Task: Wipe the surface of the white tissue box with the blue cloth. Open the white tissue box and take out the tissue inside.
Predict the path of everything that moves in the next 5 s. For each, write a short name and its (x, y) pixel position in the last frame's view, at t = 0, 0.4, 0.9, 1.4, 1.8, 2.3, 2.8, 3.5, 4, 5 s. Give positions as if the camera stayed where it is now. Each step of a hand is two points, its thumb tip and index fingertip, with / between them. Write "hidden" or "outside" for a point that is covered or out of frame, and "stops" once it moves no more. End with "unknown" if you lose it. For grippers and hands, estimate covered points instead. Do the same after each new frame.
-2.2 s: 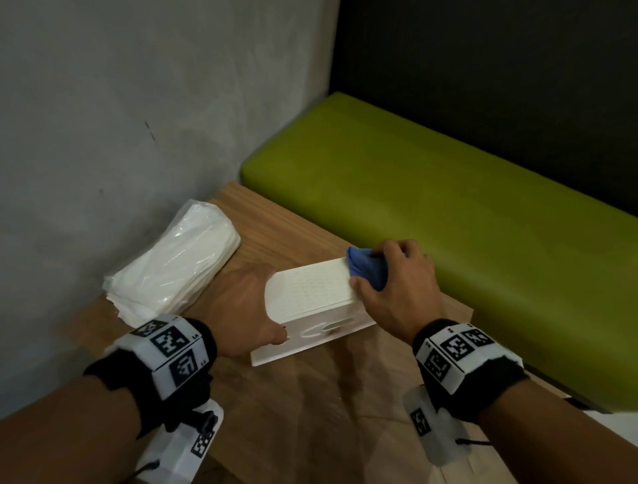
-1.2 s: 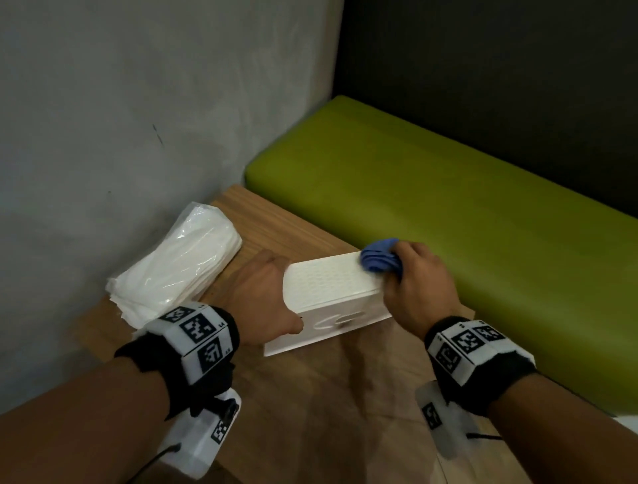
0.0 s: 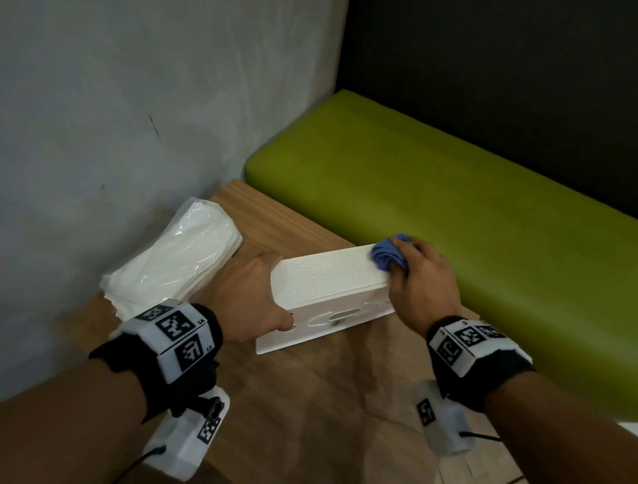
blue cloth: (389, 253) (374, 264) (346, 268) (294, 261) (404, 241) (314, 257) (303, 305) (326, 236) (348, 230) (349, 367)
white tissue box body: (334, 284) (325, 282) (328, 286) (362, 272) (337, 269) (323, 291) (310, 277) (316, 295) (324, 295) (283, 284)
white lid with holes: (334, 316) (328, 317) (325, 322) (393, 293) (344, 316) (340, 282) (326, 261) (370, 268) (376, 269) (308, 274)
left hand: (300, 325)/(288, 273) (293, 321)/(285, 269) (289, 324)/(285, 273) (302, 302)/(301, 264) (307, 302)/(300, 271) (273, 240)/(278, 276) (252, 225)/(267, 256) (300, 225)/(306, 262) (313, 225)/(314, 262) (249, 221)/(260, 237)
right hand: (394, 265)/(392, 244) (381, 282)/(374, 255) (351, 285)/(344, 255) (300, 278)/(289, 248) (409, 248)/(407, 233) (321, 278)/(314, 245) (292, 315)/(297, 288) (330, 250)/(332, 224) (348, 239)/(359, 221) (346, 378)/(354, 359)

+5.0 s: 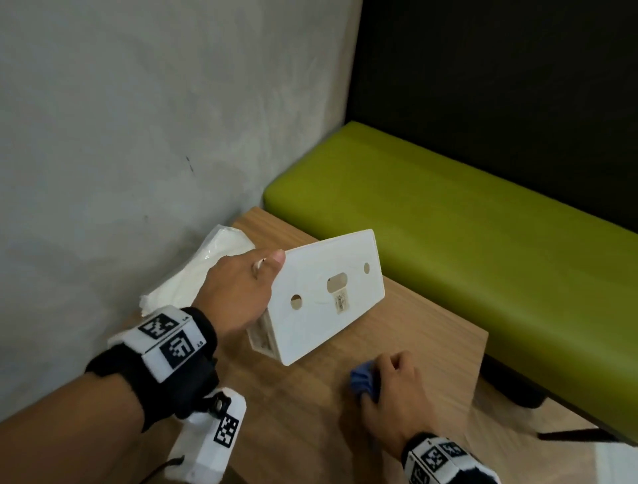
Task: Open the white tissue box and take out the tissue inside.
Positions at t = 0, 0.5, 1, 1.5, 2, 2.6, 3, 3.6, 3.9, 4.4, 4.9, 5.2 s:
blue cloth: (364, 380) (354, 401) stops
white tissue box body: (304, 301) (302, 295) (303, 302) (307, 283) (302, 298) (290, 315) (284, 332) (281, 338) stops
white lid with holes: (327, 292) (333, 282) (337, 284) (332, 267) (358, 248) (395, 286) (444, 326) (394, 329) (389, 314) stops
stack of white tissues: (194, 269) (194, 269) (194, 269) (194, 269) (194, 269) (194, 269) (194, 269) (194, 269) (194, 269) (207, 263) (218, 264) (210, 264)
clear plastic wrapper: (197, 264) (197, 264) (197, 264) (197, 264) (197, 264) (197, 264) (197, 264) (197, 264) (197, 264) (208, 259) (219, 260) (208, 260)
left hand: (277, 247)/(284, 260) (281, 246)/(284, 260) (302, 334)/(299, 237) (328, 342)/(315, 205) (303, 343)/(273, 275) (315, 373)/(261, 315) (291, 404)/(235, 346) (307, 429)/(236, 368) (276, 343)/(247, 322) (211, 295)/(190, 267) (202, 277)/(190, 274) (197, 253)/(197, 267)
right hand: (362, 390)/(369, 372) (266, 342)/(285, 304) (300, 306)/(322, 301) (298, 279)/(337, 293) (368, 251)/(366, 260) (440, 298)/(468, 296) (452, 357)/(476, 386) (376, 376)/(407, 397) (362, 331)/(369, 324) (264, 291)/(258, 294) (244, 293)/(247, 297) (210, 305)/(235, 302)

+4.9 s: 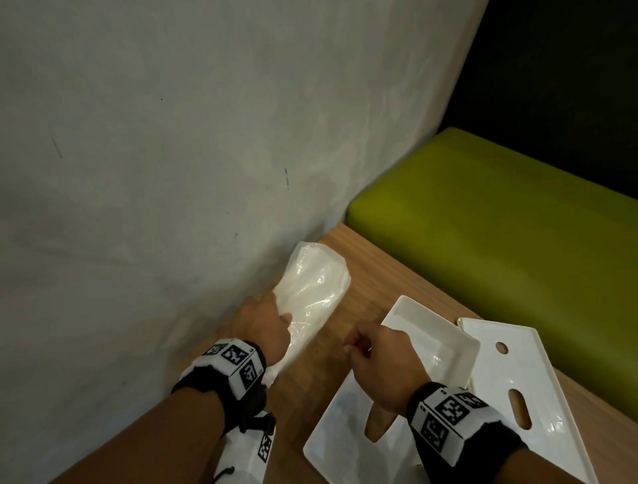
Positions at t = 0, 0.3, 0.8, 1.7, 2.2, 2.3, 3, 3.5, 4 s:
stack of white tissues: (307, 297) (303, 301) (335, 315) (373, 353) (393, 332) (396, 332) (386, 337) (396, 333) (416, 345)
clear plastic wrapper: (309, 292) (301, 296) (325, 314) (363, 353) (381, 330) (383, 330) (373, 335) (351, 317) (319, 318)
left hand: (289, 310)/(273, 302) (290, 286)/(284, 298) (327, 324)/(342, 324) (386, 314)/(415, 371) (327, 313)/(333, 315) (327, 320)/(329, 305) (320, 332)/(324, 285) (282, 288)/(300, 272) (267, 332)/(253, 306)
right hand: (342, 346)/(344, 350) (312, 371)/(338, 363) (369, 345)/(403, 312) (426, 349)/(434, 322) (463, 330)/(453, 307) (472, 325)/(459, 304) (434, 358)/(444, 350) (443, 339)/(457, 318) (465, 338)/(469, 314)

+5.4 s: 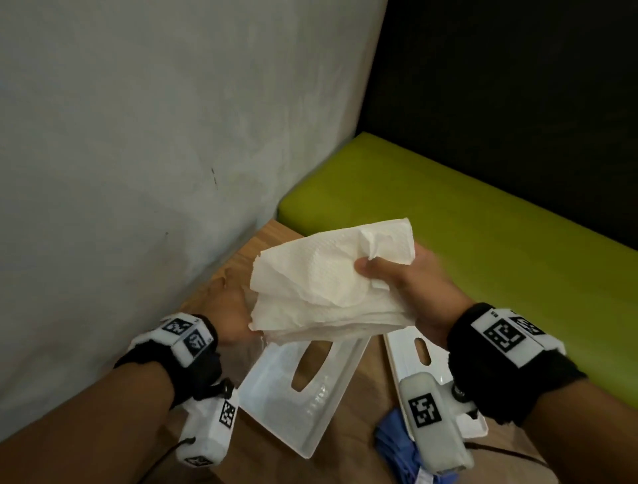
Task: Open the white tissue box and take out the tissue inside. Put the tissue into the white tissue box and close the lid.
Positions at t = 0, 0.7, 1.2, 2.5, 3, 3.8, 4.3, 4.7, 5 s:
white lid with holes: (424, 364) (424, 364) (424, 364) (424, 364) (424, 364) (435, 356) (486, 300) (398, 329) (358, 358)
stack of white tissues: (332, 281) (323, 331) (328, 357) (317, 346) (322, 347) (342, 346) (342, 346) (342, 346) hidden
clear plastic wrapper: (244, 344) (202, 340) stops
left hand: (284, 322)/(240, 269) (348, 316)/(345, 293) (339, 343)/(319, 306) (335, 424)/(337, 360) (324, 392)/(329, 342) (332, 349)/(319, 338) (347, 326)/(332, 313) (307, 313)/(327, 306) (288, 322)/(307, 319)
right hand: (358, 267)/(361, 245) (343, 278)/(349, 248) (337, 318)/(328, 316) (338, 329)/(341, 325) (326, 345)/(321, 315) (387, 359)/(410, 323) (436, 289)/(440, 272) (385, 303)/(407, 263) (381, 310)/(406, 278)

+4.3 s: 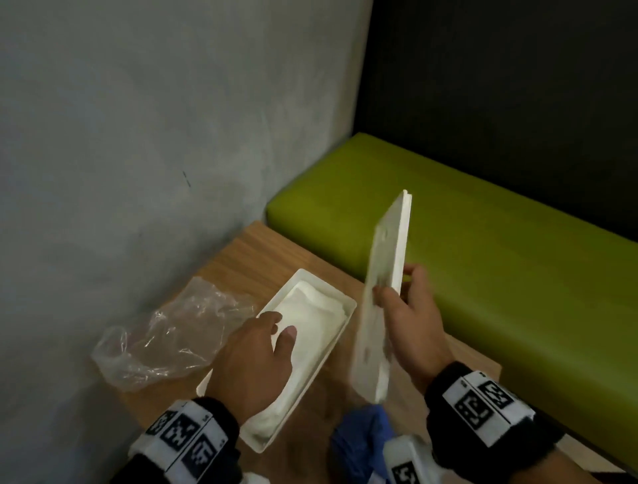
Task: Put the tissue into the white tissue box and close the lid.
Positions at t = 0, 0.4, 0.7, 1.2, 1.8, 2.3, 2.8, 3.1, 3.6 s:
white tissue box body: (287, 349) (287, 349) (287, 349) (287, 349) (287, 349) (287, 349) (286, 363) (288, 363) (297, 304)
white lid with holes: (384, 294) (291, 327) (269, 360) (272, 365) (269, 358) (273, 356) (272, 357) (271, 360) (288, 357)
left hand: (293, 323)/(285, 310) (252, 309)/(274, 302) (238, 318)/(260, 315) (239, 329)/(249, 326) (239, 328)/(247, 329) (247, 333)/(247, 341) (281, 378)/(258, 332) (277, 378)/(268, 342) (296, 351)/(262, 313)
right hand: (379, 286)/(385, 269) (328, 300)/(355, 261) (337, 308)/(368, 277) (339, 319)/(359, 296) (347, 308)/(355, 289) (353, 308)/(362, 295) (318, 322)/(341, 320) (341, 322)/(340, 331) (350, 280)/(367, 287)

